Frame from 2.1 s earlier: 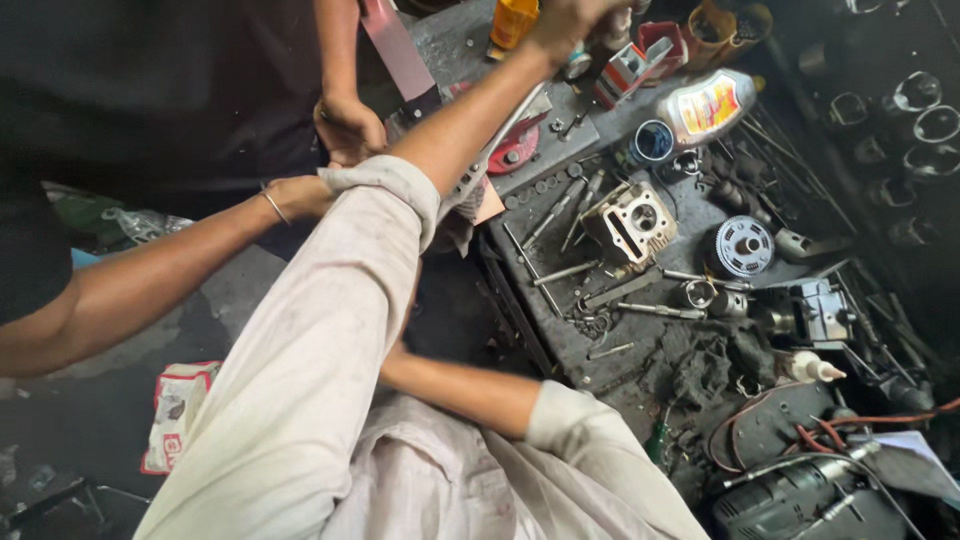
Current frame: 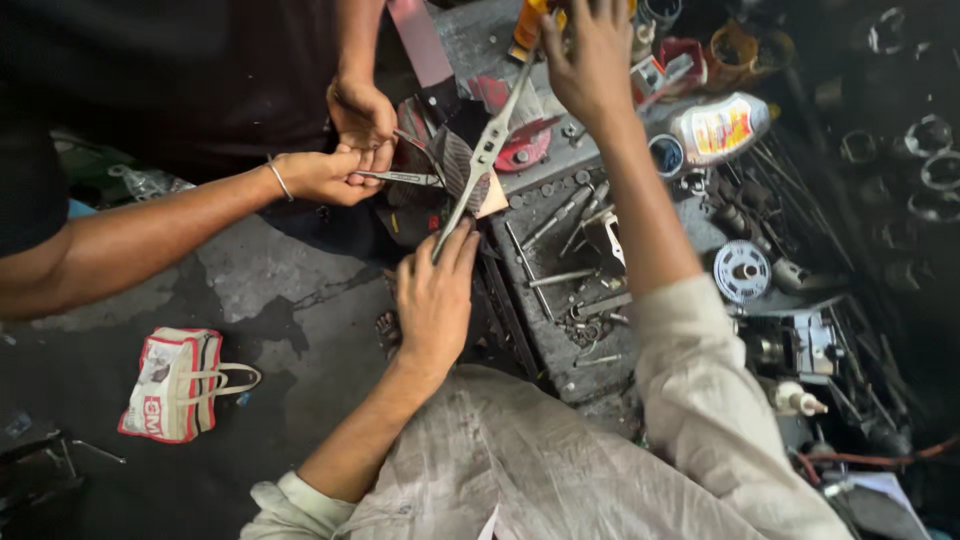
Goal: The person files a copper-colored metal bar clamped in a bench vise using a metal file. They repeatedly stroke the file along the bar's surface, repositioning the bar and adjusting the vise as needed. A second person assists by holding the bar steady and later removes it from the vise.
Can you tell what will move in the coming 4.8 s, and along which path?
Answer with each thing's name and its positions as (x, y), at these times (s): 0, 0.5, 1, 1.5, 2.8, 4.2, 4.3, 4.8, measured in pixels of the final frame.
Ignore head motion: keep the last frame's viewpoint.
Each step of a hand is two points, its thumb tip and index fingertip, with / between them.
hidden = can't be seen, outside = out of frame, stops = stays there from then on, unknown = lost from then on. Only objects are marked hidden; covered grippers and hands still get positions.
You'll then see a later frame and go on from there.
long steel tap wrench: (487, 147) (493, 161) (473, 170) (475, 168) (467, 163) (470, 159) stops
left hand: (463, 267)/(473, 228) (413, 149)/(408, 151) (640, 39)/(662, 41) (468, 258)/(479, 237) (432, 147)/(423, 136) (451, 88)/(454, 83) (447, 96)/(452, 90) (423, 149)/(399, 136)
right hand: (547, 24)/(564, 3) (607, 103)/(631, 124) (366, 311)/(373, 281) (581, 129)/(584, 135) (553, 180)/(558, 205) (527, 221)/(533, 241) (525, 214)/(531, 232) (564, 148)/(590, 160)

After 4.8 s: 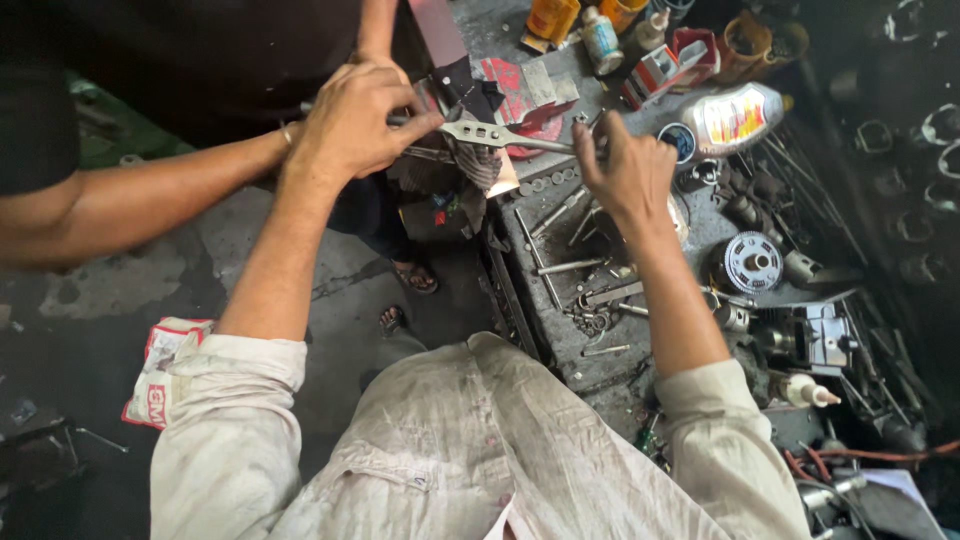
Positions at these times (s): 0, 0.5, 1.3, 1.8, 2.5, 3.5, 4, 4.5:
long steel tap wrench: (480, 132) (476, 127) (478, 134) (481, 138) (499, 151) (515, 150) (513, 119) (499, 133)
left hand: (436, 123)/(412, 111) (398, 146)/(384, 133) (411, 176)/(390, 161) (416, 181)/(397, 166) (472, 193)/(471, 179) (498, 57)/(477, 58) (466, 252)/(473, 217) (490, 144)/(496, 137)
right hand: (576, 127)/(601, 141) (582, 87)/(594, 94) (576, 61)/(582, 80) (577, 64)/(586, 81) (493, 47)/outside (611, 273)/(608, 264) outside (529, 205)/(550, 158)

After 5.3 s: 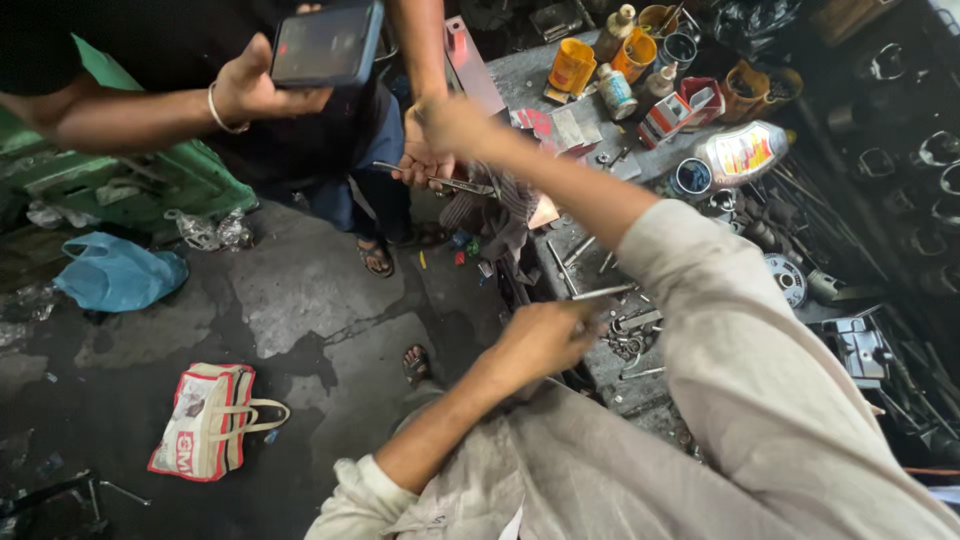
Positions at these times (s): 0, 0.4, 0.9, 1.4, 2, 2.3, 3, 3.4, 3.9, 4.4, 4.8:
long steel tap wrench: (518, 187) (547, 160) (547, 161) (553, 186) (547, 188) (560, 166) (555, 184) (548, 175) (526, 189) (557, 177) (549, 188)
left hand: (596, 326)/(599, 306) (460, 387)/(467, 384) (493, 363)/(502, 355) (435, 365)/(445, 359) (440, 357)/(451, 351) (457, 288)/(456, 272) (552, 188)/(541, 174) (548, 193)/(543, 176) (549, 192)/(542, 184) (552, 189)/(546, 187) (553, 198)/(544, 185)
right hand: (406, 118)/(419, 123) (530, 302)/(572, 298) (523, 85)/(525, 59) (578, 294)/(574, 275) (494, 316)/(540, 306) (585, 115)/(617, 129) (562, 268)/(599, 258) (511, 148)/(560, 117) (538, 215)/(513, 199) (573, 183)/(624, 209) (523, 170)/(565, 139)

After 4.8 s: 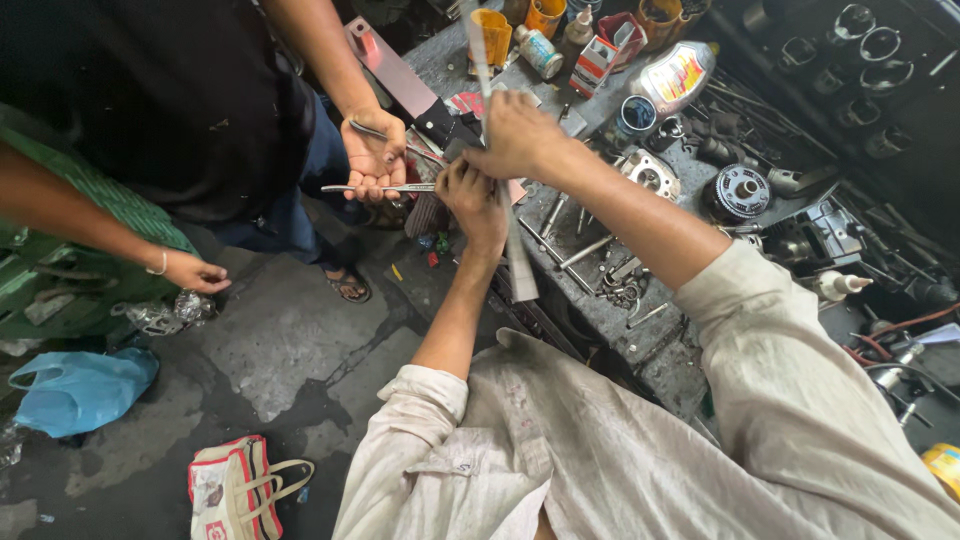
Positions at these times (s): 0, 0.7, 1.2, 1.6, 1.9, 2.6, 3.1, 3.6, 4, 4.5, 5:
long steel tap wrench: (499, 162) (502, 151) (501, 148) (506, 141) (506, 103) (495, 146) (479, 146) (477, 162) (493, 155) (496, 158) (502, 145)
left hand: (506, 170)/(493, 161) (505, 166)/(497, 166) (502, 157)/(498, 166) (508, 157)/(503, 157) (509, 156)/(497, 145) (499, 167)/(494, 162) (497, 166)/(488, 161) (497, 164)/(477, 155) (490, 166)/(483, 162) (486, 170)/(483, 154) (495, 161)/(483, 153)
right hand: (468, 152)/(500, 109) (540, 172)/(543, 172) (516, 169)/(511, 137) (528, 149)/(516, 125) (525, 124)/(510, 97) (508, 162)/(502, 133) (499, 166)/(491, 137) (510, 157)/(477, 148) (478, 170)/(512, 141) (500, 188)/(489, 131) (513, 156)/(476, 143)

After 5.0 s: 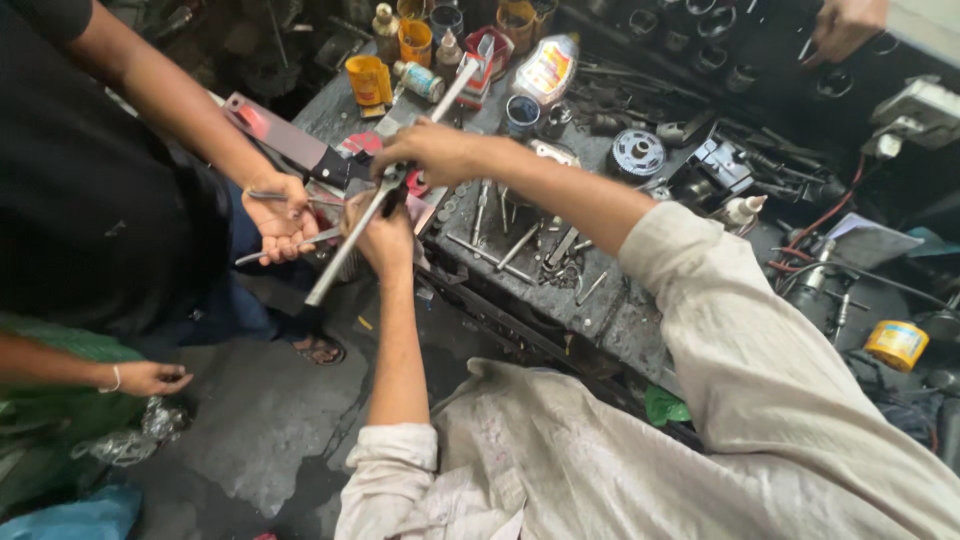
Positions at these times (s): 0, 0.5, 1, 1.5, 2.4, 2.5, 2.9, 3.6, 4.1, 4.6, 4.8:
long steel tap wrench: (398, 171) (392, 175) (521, 164) (657, 349) (663, 302) stops
small dark threading tap: hidden hidden (385, 195) (376, 201) (549, 324) (590, 328) (655, 259) hidden hidden hidden hidden
left hand: (402, 188)/(389, 184) (401, 193)/(389, 188) (400, 199)/(396, 190) (393, 202)/(381, 196) (543, 330)/(551, 299) (508, 331)/(506, 295) (432, 386)/(437, 370) (403, 331)/(410, 327) (445, 326)/(444, 319) (439, 317)/(434, 314) (444, 328)/(433, 322)
right hand: (417, 179)/(377, 177) (409, 182)/(379, 178) (519, 205)/(503, 172) (647, 348)/(649, 329) (552, 344)/(547, 329) (574, 330)/(574, 324) (641, 256)/(651, 250) (575, 249)/(573, 244) (439, 239)/(428, 242) (421, 232)/(419, 209) (416, 222)/(413, 193)

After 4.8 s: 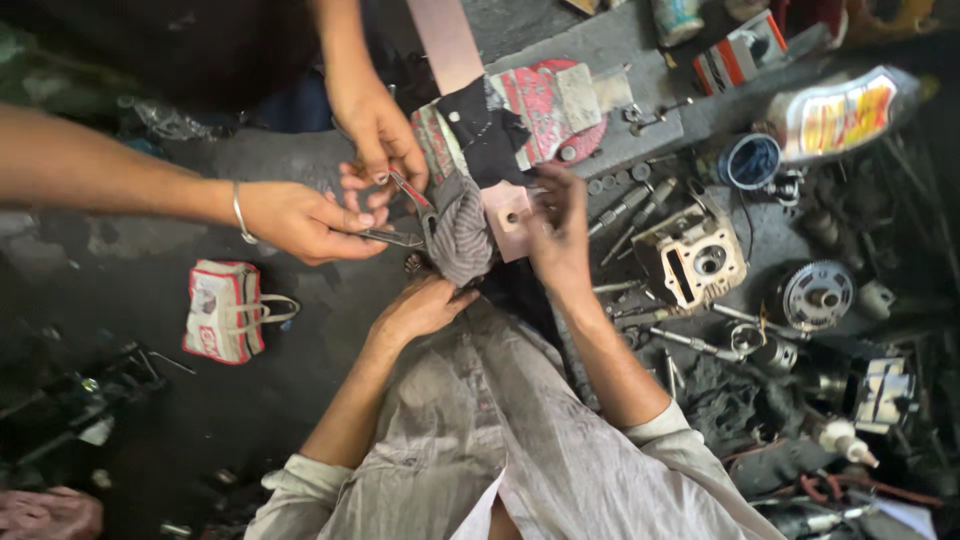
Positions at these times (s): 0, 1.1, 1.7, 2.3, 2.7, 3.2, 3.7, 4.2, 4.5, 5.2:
left hand: (475, 294)/(471, 273) (376, 404)/(372, 387) (316, 442)/(318, 423) (242, 357)/(250, 341) (244, 329)/(262, 317) (205, 319)/(226, 309) (240, 332)/(261, 327) (342, 302)/(359, 297) (404, 292)/(419, 287) (473, 333)/(483, 336)
right hand: (522, 204)/(545, 165) (319, 420)/(300, 403) (269, 455)/(249, 438) (157, 358)/(143, 339) (208, 310)/(211, 293) (193, 334)/(201, 318) (249, 350)/(261, 337) (398, 324)/(408, 315) (463, 345)/(474, 337) outside

